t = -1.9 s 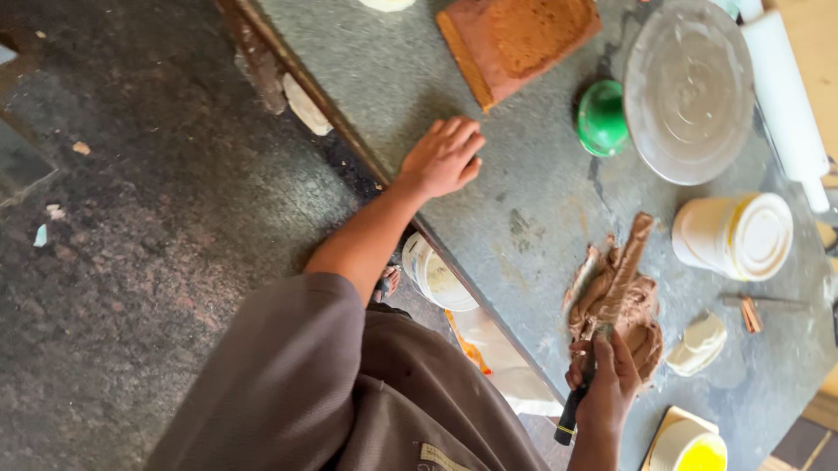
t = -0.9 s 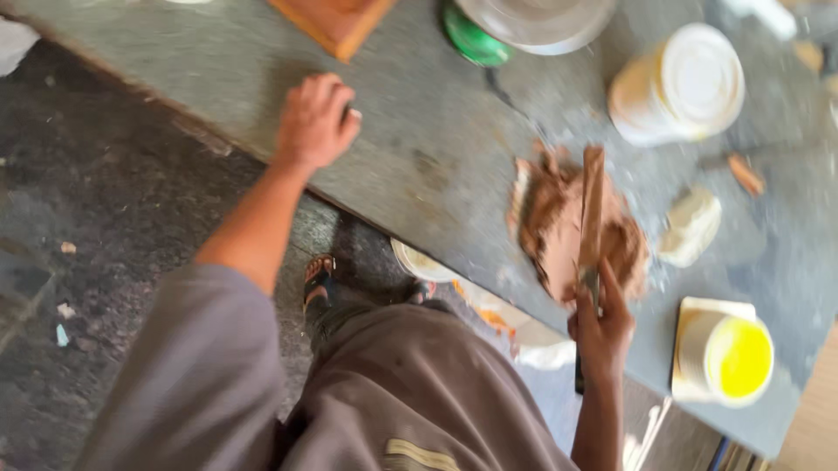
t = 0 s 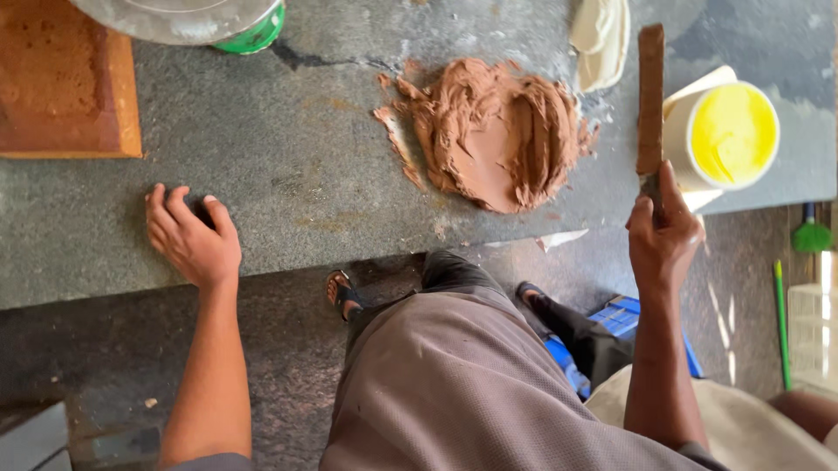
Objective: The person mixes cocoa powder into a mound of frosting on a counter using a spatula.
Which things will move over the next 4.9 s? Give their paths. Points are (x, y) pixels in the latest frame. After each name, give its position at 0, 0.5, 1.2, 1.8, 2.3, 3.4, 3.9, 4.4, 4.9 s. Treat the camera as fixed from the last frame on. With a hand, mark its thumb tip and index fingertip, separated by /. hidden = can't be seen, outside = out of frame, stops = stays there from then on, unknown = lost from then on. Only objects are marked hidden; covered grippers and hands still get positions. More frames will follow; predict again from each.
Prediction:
long metal spatula with black handle: (649, 167) (511, 217) (527, 171) (566, 182) (486, 175) (490, 179) (589, 169) (511, 169) (467, 175)
mound of chocolate frosting: (495, 133) (485, 120) (506, 125) (500, 121) (458, 130) (449, 130) (463, 138) (466, 142) (455, 152)
left hand: (207, 198)/(182, 189) (202, 179)/(177, 169) (181, 184)/(155, 172) (172, 205)/(146, 194) (186, 198)/(161, 189) (181, 185)/(159, 180) (173, 181)/(146, 175) (168, 178)/(144, 173) (177, 189)/(152, 185)
right hand: (639, 203)/(656, 167) (503, 247)/(516, 218) (538, 219)/(528, 187) (572, 209)/(572, 185) (502, 199)/(497, 182) (490, 198)/(489, 190) (581, 200)/(580, 191) (517, 194)/(520, 187) (478, 201)/(479, 195)

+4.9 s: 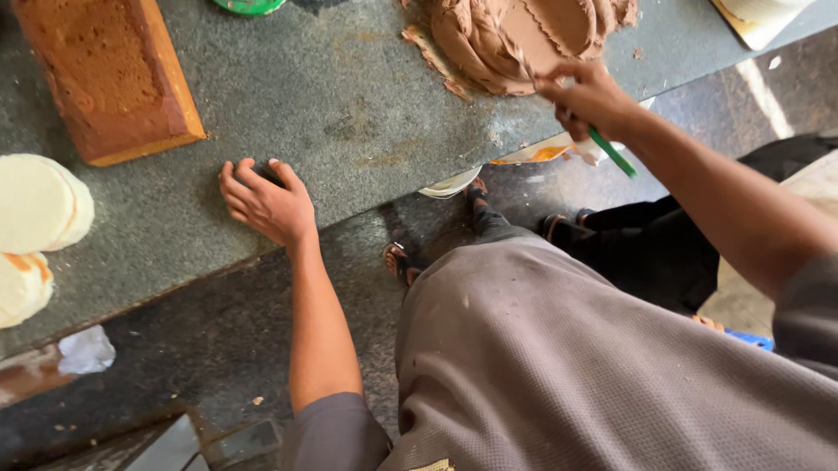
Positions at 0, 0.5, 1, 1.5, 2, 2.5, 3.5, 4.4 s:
long metal spatula with black handle: (529, 72) (520, 89) (570, 76) (639, 90) (474, 91) (568, 55) (619, 78) outside
mound of chocolate frosting: (524, 37) (512, 46) (520, 45) (528, 33) (501, 12) (506, 6) (492, 25) (509, 42)
left hand: (270, 161)/(248, 163) (269, 162)/(249, 165) (271, 166)/(250, 168) (276, 172)/(256, 173) (278, 167)/(256, 169) (270, 171)/(251, 173) (273, 215)/(260, 209) (268, 201)/(252, 199)
right hand: (547, 94)/(545, 90) (545, 109)/(542, 95) (587, 113)/(578, 83) (635, 111)/(644, 81) (490, 98)/(482, 76) (589, 84)/(581, 55) (654, 93)/(632, 76) outside

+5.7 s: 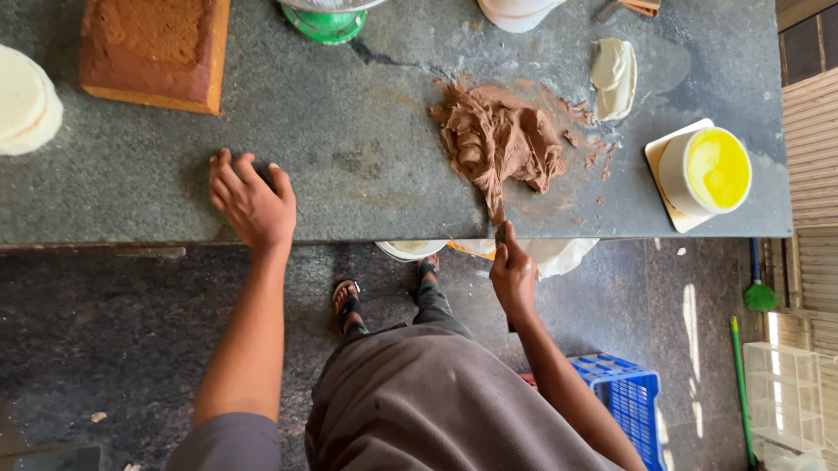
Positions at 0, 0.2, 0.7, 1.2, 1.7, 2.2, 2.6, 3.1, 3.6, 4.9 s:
long metal spatula with black handle: (498, 220) (479, 196) (515, 194) (577, 196) (525, 201) (511, 172) (523, 165) (491, 177) (536, 188) (542, 172)
mound of chocolate frosting: (501, 137) (501, 138) (527, 133) (510, 133) (503, 140) (517, 129) (513, 129) (513, 130) (525, 127) (562, 120)
left hand: (269, 163)/(247, 155) (267, 158)/(245, 148) (271, 136)/(248, 124) (265, 143)/(243, 133) (265, 151)/(242, 143) (266, 141)/(242, 132) (259, 137)/(235, 126) (255, 135)/(231, 125) stops
right hand: (501, 242)/(508, 217) (476, 207)/(485, 190) (524, 221)/(524, 191) (588, 239)/(592, 213) (526, 218)/(534, 205) (507, 206)/(512, 191) (518, 197)/(516, 190) (504, 200)/(501, 191) (537, 224)/(538, 199) (544, 218)/(544, 193)

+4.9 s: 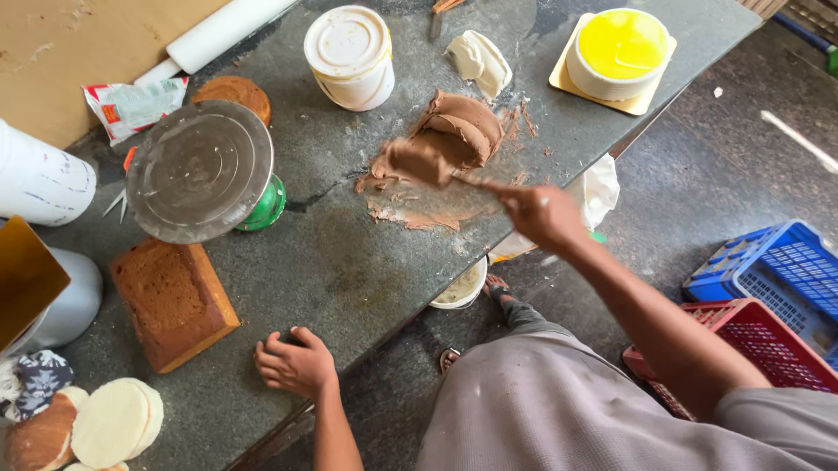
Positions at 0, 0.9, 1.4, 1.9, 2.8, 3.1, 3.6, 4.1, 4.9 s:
long metal spatula with black handle: (469, 179) (461, 242) (466, 256) (514, 238) (424, 242) (442, 189) (512, 173) (486, 243) (415, 180)
mound of chocolate frosting: (448, 137) (452, 138) (452, 136) (448, 148) (465, 136) (465, 136) (456, 135) stops
left hand: (291, 330)/(274, 337) (292, 332)/(275, 339) (292, 336)/(275, 343) (298, 342)/(282, 349) (293, 329)/(277, 336) (293, 330)/(277, 337) (292, 332)/(277, 340) (304, 339)/(289, 346) (255, 267)/(237, 267)
right hand: (501, 204)/(484, 189) (492, 281)/(480, 260) (478, 270)/(484, 263) (531, 256)/(518, 232) (438, 248)/(427, 233) (484, 220)/(459, 199) (541, 202)/(530, 187) (505, 255)/(497, 249) (437, 185)/(435, 181)

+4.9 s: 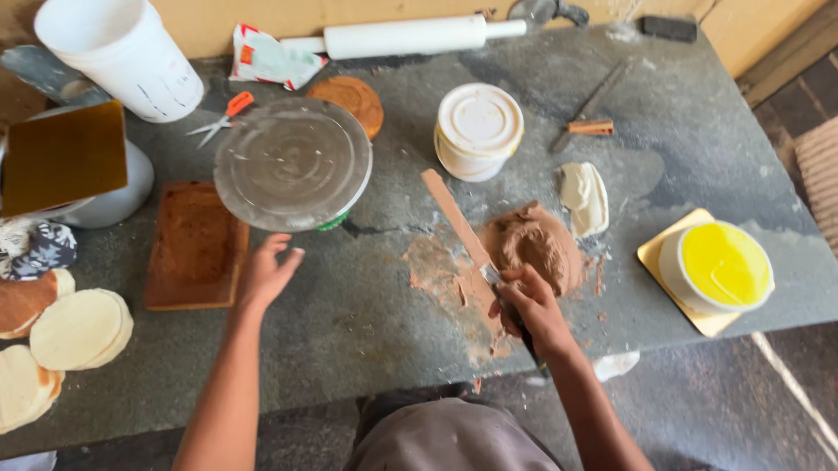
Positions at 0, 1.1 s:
long metal spatula with black handle: (486, 268) (413, 192)
left hand: (299, 247)/(283, 236) (315, 143)/(310, 136)
right hand: (503, 287)/(503, 281) (422, 220)/(427, 206)

